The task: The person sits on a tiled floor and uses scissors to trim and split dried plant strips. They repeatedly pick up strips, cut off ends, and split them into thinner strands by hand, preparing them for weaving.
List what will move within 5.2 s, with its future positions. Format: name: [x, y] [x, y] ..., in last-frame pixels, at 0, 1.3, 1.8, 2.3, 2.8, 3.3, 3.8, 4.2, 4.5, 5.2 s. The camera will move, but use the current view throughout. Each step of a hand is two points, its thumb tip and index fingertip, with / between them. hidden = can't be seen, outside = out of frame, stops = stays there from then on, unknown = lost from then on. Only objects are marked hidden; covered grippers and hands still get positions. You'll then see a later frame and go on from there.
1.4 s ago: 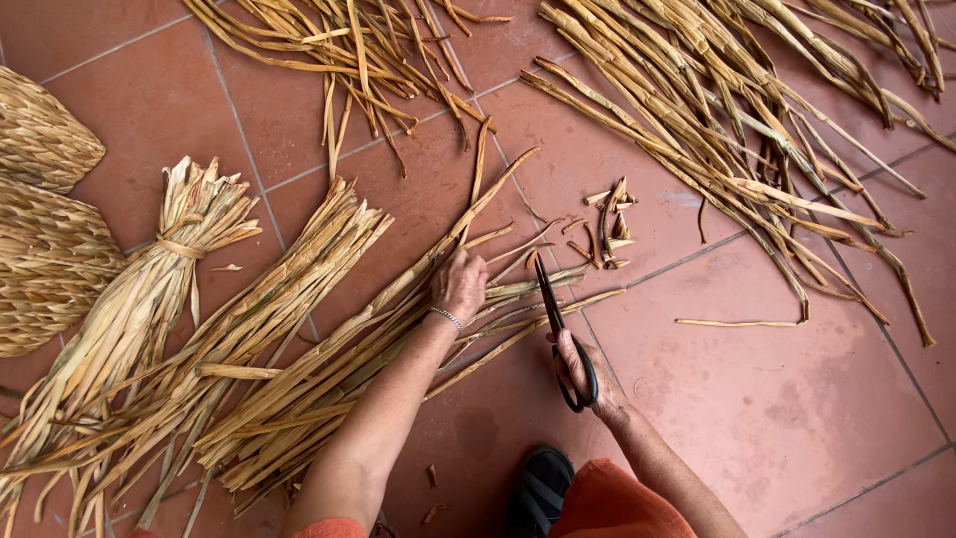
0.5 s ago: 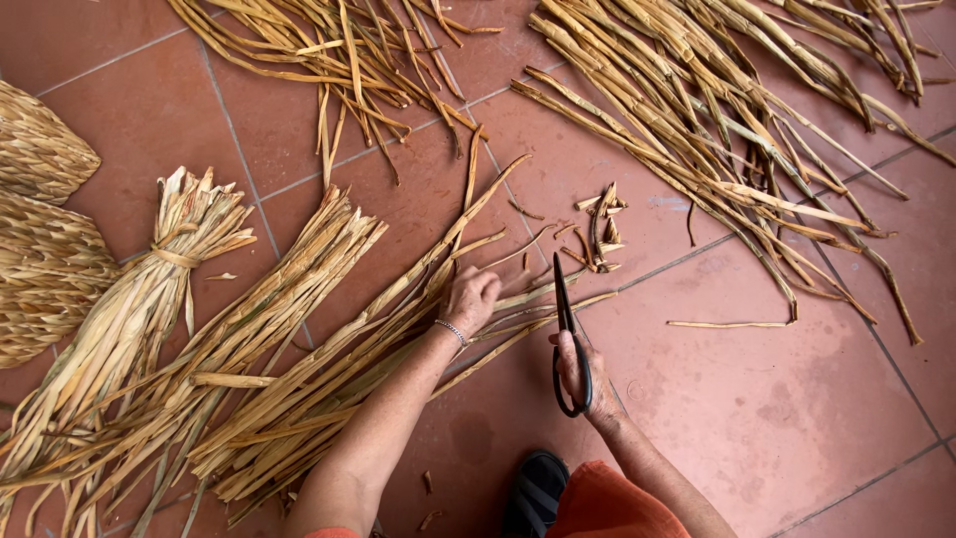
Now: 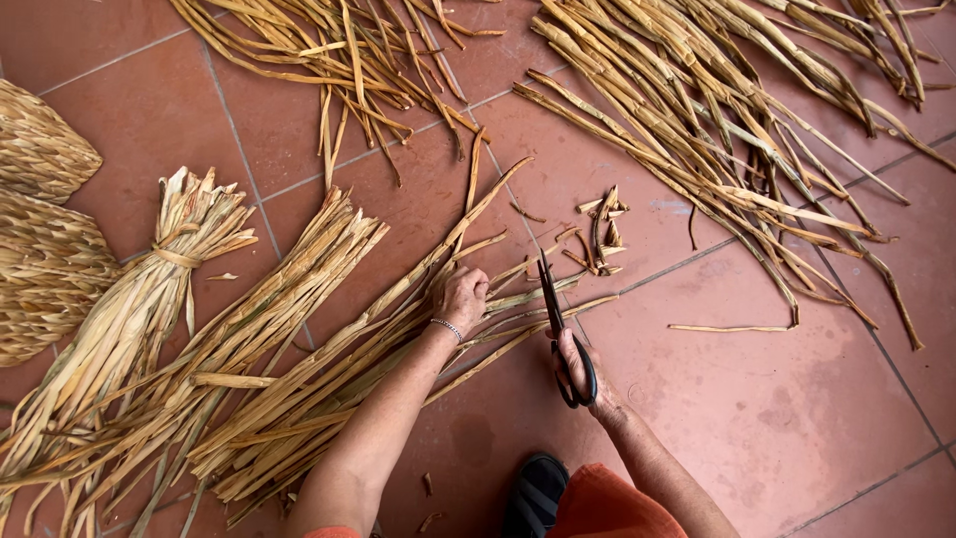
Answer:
black-handled scissors: [562, 335] [574, 332] [542, 338] [566, 337] [573, 318] [586, 312] [557, 339] [569, 335] [588, 311] [606, 288]
wide pale dried plant strip: [406, 284] [406, 284] [406, 284] [406, 284] [414, 304] [422, 314] [422, 300] [410, 319] stops
long golden dried plant strip: [460, 242] [460, 242] [460, 242] [460, 242] [460, 242] [460, 242] [460, 242] [447, 228] [494, 226] [510, 248]
short brown dried plant strip: [418, 285] [423, 286] [423, 304] [416, 308] hidden hidden hidden hidden hidden hidden
left hand: [485, 286]/[483, 287] [471, 264]/[468, 252] [486, 276]/[481, 275] [482, 270]/[477, 263] [478, 259]/[475, 255] [488, 285]/[484, 282] [468, 272]/[470, 247] [489, 256]/[475, 233] [497, 268]/[496, 240] [499, 292]/[505, 259]
right hand: [566, 329]/[550, 336] [572, 334]/[558, 328] [544, 336]/[531, 342] [565, 334]/[552, 339] [577, 317]/[559, 318] [586, 309]/[566, 318] [549, 357]/[571, 326] [558, 355]/[575, 335] [586, 322]/[579, 308] [599, 291]/[593, 295]

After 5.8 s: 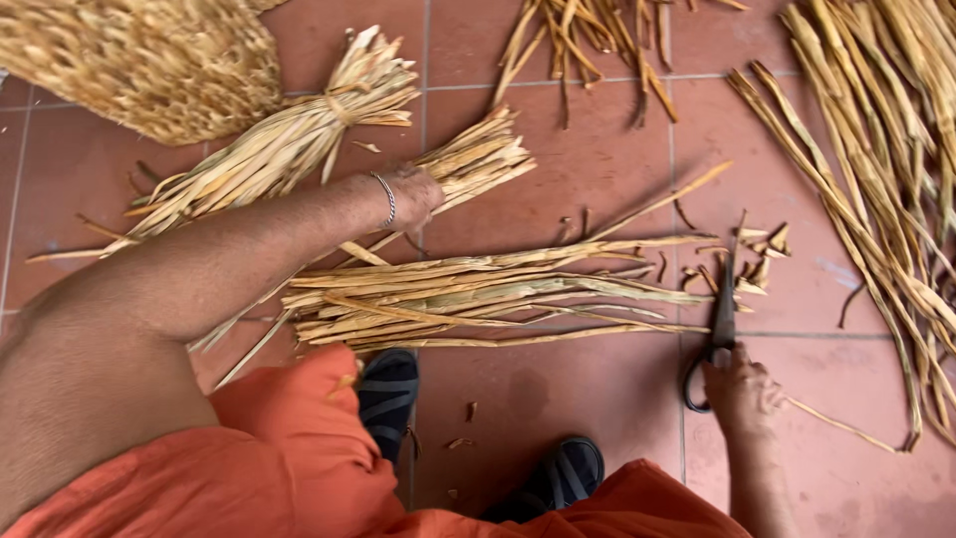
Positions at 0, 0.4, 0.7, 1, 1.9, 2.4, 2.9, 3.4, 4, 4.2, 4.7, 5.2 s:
black-handled scissors: [721, 329] [707, 376] stops
wide pale dried plant strip: [493, 265] [499, 271] [511, 258] [528, 243] [566, 220] [572, 213] [573, 217] [585, 224] [585, 226] [586, 215] [615, 170] [562, 208]
left hand: [425, 220]/[424, 215] [452, 272]/[447, 265] [457, 263]/[454, 259] [468, 248]/[464, 231] [502, 199]/[520, 187] [536, 238]/[533, 225] [534, 216]/[528, 214] [562, 254]/[580, 203] [566, 231]/[563, 221] [560, 211]/[560, 215] [476, 226]/[491, 180] [496, 217]/[513, 181]
right hand: [703, 367]/[738, 348] [692, 300]/[713, 288] [604, 255]/[606, 222] [589, 247]/[582, 225] [585, 249]/[579, 236] [594, 232]/[598, 218] [593, 233]/[597, 228] [597, 232]/[594, 213] [596, 233]/[588, 222] [590, 231]/[589, 228] [730, 176]/[724, 172] [597, 235]/[589, 203]

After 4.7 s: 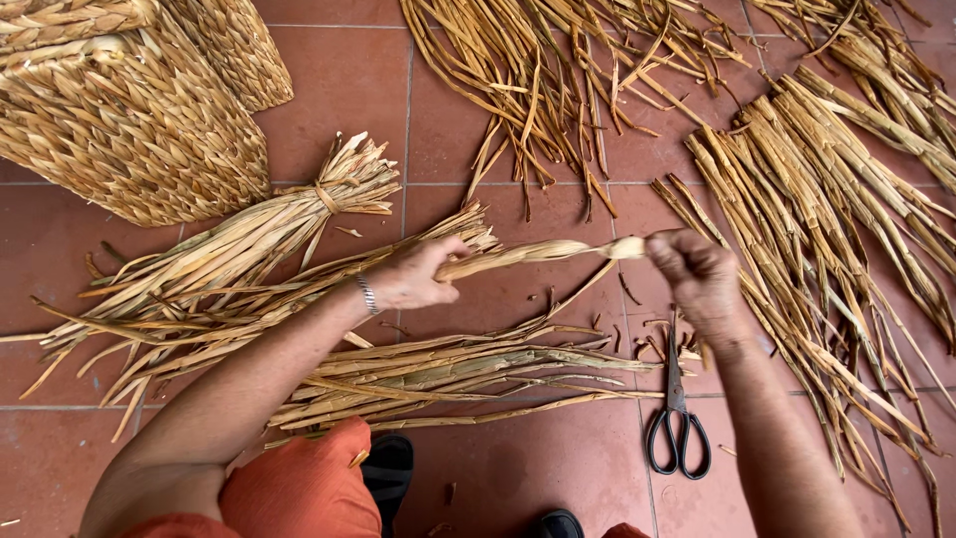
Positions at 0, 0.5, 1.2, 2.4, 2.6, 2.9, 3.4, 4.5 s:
wide pale dried plant strip: [560, 250] [520, 283] [527, 285] [534, 309] [535, 307] [529, 303] [521, 294] [515, 290]
left hand: [453, 299]/[463, 259] [476, 289]/[490, 259] [487, 286]/[474, 285] [526, 335]/[538, 285] [531, 322]/[538, 280] [524, 305]/[526, 296] [511, 289]/[523, 277] [471, 273]/[487, 254]
right hand: [652, 250]/[648, 248] [561, 299]/[552, 274] [573, 292]/[570, 283] [554, 301]/[549, 281] [548, 300]/[547, 282] [544, 308]/[541, 292] [555, 297]/[545, 294] [543, 320]/[534, 327]

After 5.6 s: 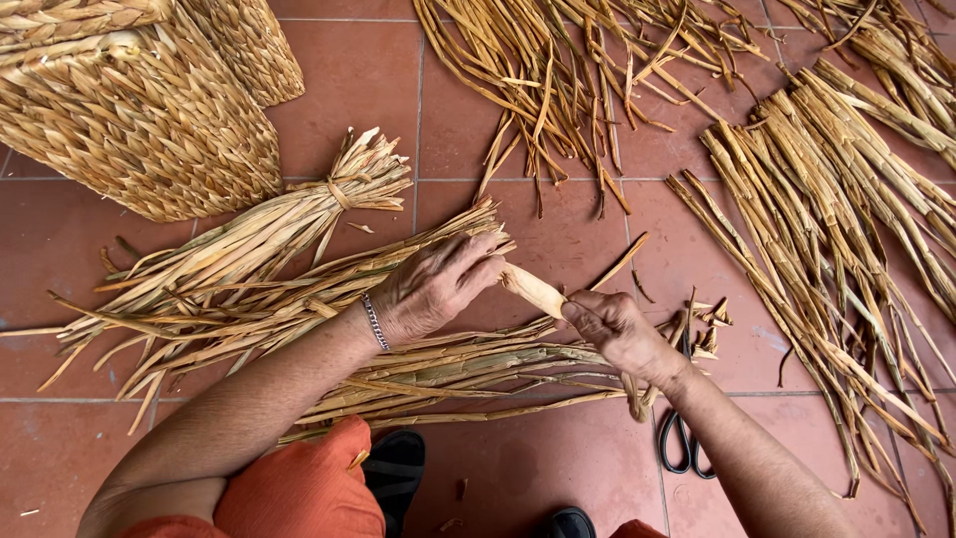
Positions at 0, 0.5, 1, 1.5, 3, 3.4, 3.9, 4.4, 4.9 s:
wide pale dried plant strip: [533, 291] [541, 294] [532, 283] [540, 298] [537, 271] [524, 245] [463, 246] [449, 243] [410, 269]
left hand: [476, 279]/[495, 258] [503, 294]/[503, 311] [500, 287]/[504, 249] [505, 307]/[507, 292] [510, 282]/[522, 251] [441, 194]/[444, 162] [364, 138]/[386, 145] [363, 145]/[385, 136] [342, 159]/[358, 162]
right hand: [565, 313]/[560, 330] [572, 282]/[573, 279] [562, 302]/[565, 283] [579, 307]/[569, 307] [554, 313]/[543, 274] [561, 283]/[558, 268] [515, 290]/[509, 299] [506, 293]/[507, 323] [439, 308]/[441, 342]

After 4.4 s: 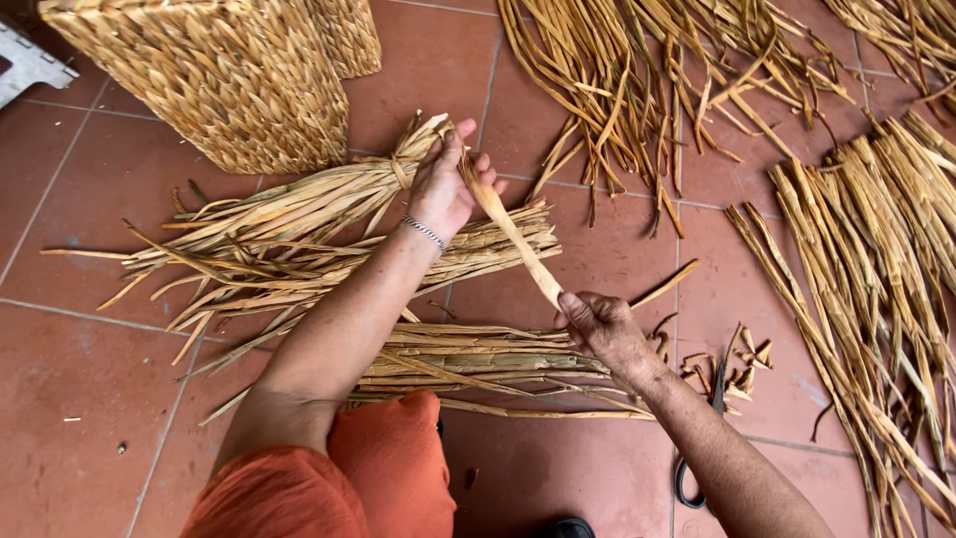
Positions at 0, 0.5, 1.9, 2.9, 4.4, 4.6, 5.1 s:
wide pale dried plant strip: [517, 239] [471, 258] [378, 313] hidden hidden hidden hidden
long golden dried plant strip: [535, 333] [535, 333] [535, 333] [535, 333] [531, 309] [552, 275] [579, 272]
left hand: [452, 132]/[473, 126] [421, 142]/[435, 147] [191, 165]/[200, 150] [265, 35]/[278, 23] [401, 267]/[401, 266] [421, 246]/[421, 235] [484, 220]/[493, 208]
right hand: [565, 297]/[560, 327] [499, 301]/[494, 334] [511, 445]/[510, 474] [535, 440]/[532, 425] [695, 408]/[682, 393] [766, 423]/[752, 401] [827, 403]/[814, 373]

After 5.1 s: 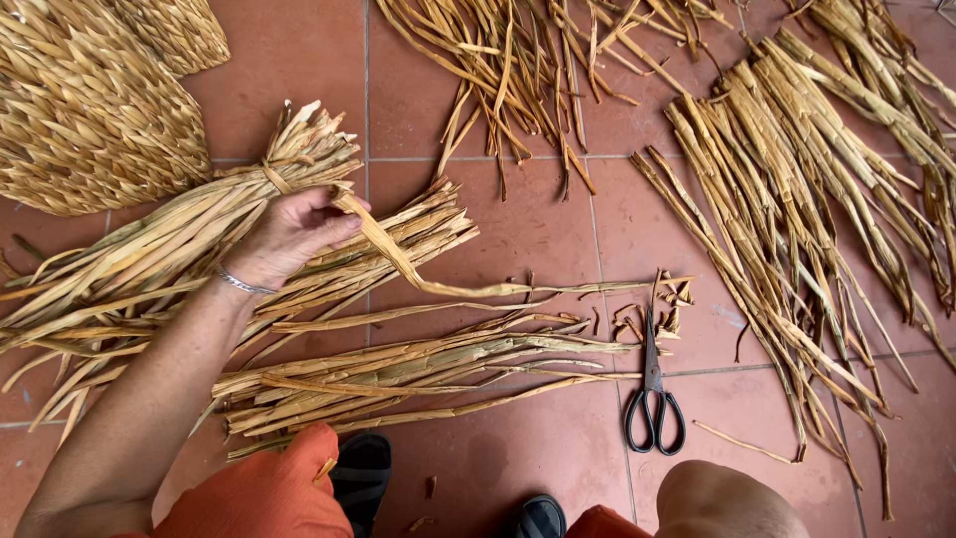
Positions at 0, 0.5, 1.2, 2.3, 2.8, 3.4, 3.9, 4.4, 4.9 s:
black-handled scissors: [651, 377] [651, 377] [651, 377] [651, 377] [634, 373] [648, 355] [652, 306] [632, 316] [582, 347]
long golden dried plant strip: [441, 288] [411, 322] [516, 263] [495, 328] [518, 377] [530, 389] [548, 394] [547, 389] [539, 376]
left hand: [354, 224]/[363, 208] [403, 239]/[415, 225] [449, 285]/[458, 277] [552, 301]/[546, 285] [576, 287]/[583, 291] [550, 295]/[552, 296] [574, 321]/[575, 324] [561, 308]/[558, 310] [539, 280]/[542, 281]
right hand: [688, 422]/[672, 394] [511, 305]/[496, 282] [652, 206]/[649, 203] [619, 355]/[630, 345] [628, 405]/[649, 390] [643, 357]/[628, 370] [595, 324]/[612, 299] [585, 323]/[601, 303] [559, 356]/[582, 323]

